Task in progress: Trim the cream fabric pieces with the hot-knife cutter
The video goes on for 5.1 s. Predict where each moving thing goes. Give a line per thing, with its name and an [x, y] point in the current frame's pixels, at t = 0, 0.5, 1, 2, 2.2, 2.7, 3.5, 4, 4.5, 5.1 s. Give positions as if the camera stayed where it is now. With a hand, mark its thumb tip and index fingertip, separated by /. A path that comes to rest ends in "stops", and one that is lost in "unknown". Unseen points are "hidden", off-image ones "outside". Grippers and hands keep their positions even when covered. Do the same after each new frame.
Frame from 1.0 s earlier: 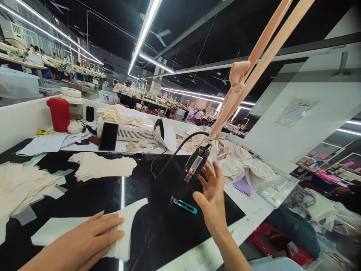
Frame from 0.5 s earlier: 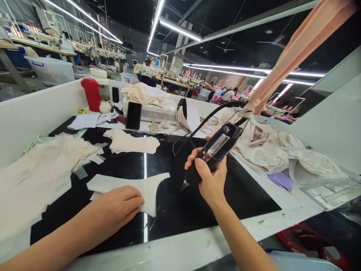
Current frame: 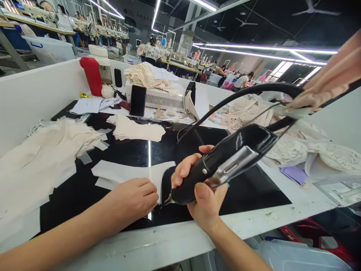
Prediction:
black hot-knife cutter: [226, 163] [220, 162] [217, 161] [216, 162] [217, 162] [217, 162] [219, 156] [215, 159] [217, 159] [212, 160]
left hand: [155, 199]/[151, 205] [157, 197]/[154, 203] [156, 191]/[154, 196] [160, 192]/[157, 195] [158, 191]/[157, 196] [155, 194]/[159, 201] [149, 196]/[160, 199] stops
right hand: [194, 185]/[203, 152] [188, 183]/[200, 153] [185, 181]/[198, 153] [185, 178]/[199, 153] [185, 178]/[198, 153] [186, 177]/[198, 153] [193, 167]/[203, 148] [187, 171]/[198, 149] [188, 170]/[198, 150] [183, 169]/[196, 150]

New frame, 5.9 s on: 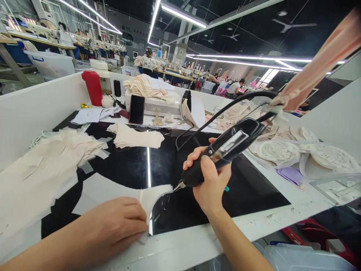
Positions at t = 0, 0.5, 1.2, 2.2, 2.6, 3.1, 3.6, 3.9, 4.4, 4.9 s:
black hot-knife cutter: [221, 152] [214, 153] [214, 152] [216, 151] [215, 152] [218, 156] [221, 156] [209, 153] [213, 154] [214, 159]
left hand: [144, 225]/[150, 234] [162, 203]/[169, 203] [164, 199]/[172, 195] [162, 197]/[169, 194] [161, 197]/[170, 194] [159, 197]/[167, 197] [152, 198]/[160, 199] stops
right hand: [199, 154]/[210, 143] [190, 157]/[201, 151] [193, 158]/[200, 152] [195, 155]/[203, 151] [196, 157]/[203, 151] [195, 161]/[205, 150] [201, 160]/[210, 148] [190, 155]/[200, 144] [194, 156]/[204, 146] [195, 163]/[203, 149]

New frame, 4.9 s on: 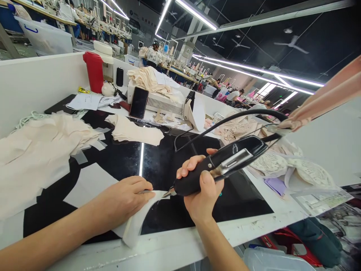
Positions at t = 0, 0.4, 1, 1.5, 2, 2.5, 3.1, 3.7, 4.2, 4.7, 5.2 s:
black hot-knife cutter: [220, 166] [216, 166] [221, 168] [234, 181] [238, 187] [218, 165] [201, 158] [209, 167] [200, 159] [194, 149] [218, 170]
cream fabric piece: [114, 198] [114, 199] [115, 198] [115, 193] [116, 193] [117, 193] [118, 193] [120, 194] [118, 193] [126, 192] [117, 195]
left hand: [146, 195]/[158, 198] [146, 196]/[158, 198] [139, 195]/[154, 192] [126, 204]/[147, 200] [147, 230]/[154, 201] [146, 234]/[154, 202] [147, 235]/[154, 203] [141, 235]/[147, 209] [139, 235]/[146, 208] [113, 204]/[138, 200] [127, 203]/[129, 202]
right hand: [201, 167]/[209, 153] [198, 167]/[206, 155] [200, 167]/[212, 156] [205, 182]/[218, 167] [205, 191]/[220, 173] [193, 170]/[201, 163] [178, 161]/[186, 155] [182, 173]/[195, 155] [176, 163]/[187, 150] [173, 153]/[185, 146] [195, 176]/[203, 157]

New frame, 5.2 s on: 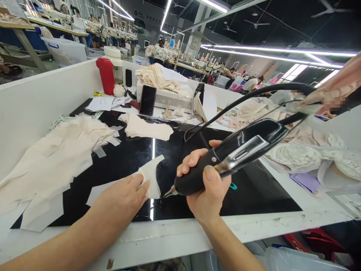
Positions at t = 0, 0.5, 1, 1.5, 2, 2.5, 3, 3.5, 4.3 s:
black hot-knife cutter: [227, 157] [217, 159] [217, 158] [218, 158] [210, 150] [202, 145] [208, 146] [200, 147] [199, 147]
cream fabric piece: [133, 185] [131, 189] [129, 193] [129, 193] [128, 192] [128, 192] [126, 195] [125, 195] [133, 199]
right hand: [203, 162]/[212, 145] [192, 167]/[202, 149] [192, 167]/[202, 148] [193, 167]/[202, 149] [185, 155]/[196, 142] [178, 149]/[191, 138] [182, 150]/[194, 139] [176, 152]/[188, 140] [176, 150]/[188, 139]

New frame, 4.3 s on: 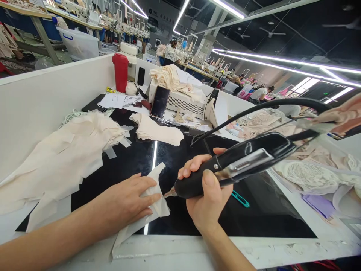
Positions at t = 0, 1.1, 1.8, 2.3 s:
black hot-knife cutter: [232, 166] [224, 161] [228, 160] [227, 168]
cream fabric piece: [141, 207] [145, 211] [141, 216] [142, 219]
left hand: [151, 207]/[161, 199] [161, 222]/[162, 202] [140, 189]/[153, 190] [138, 189]/[149, 189]
right hand: [204, 166]/[216, 153] [196, 162]/[208, 149] [200, 163]/[211, 148] [195, 173]/[208, 154]

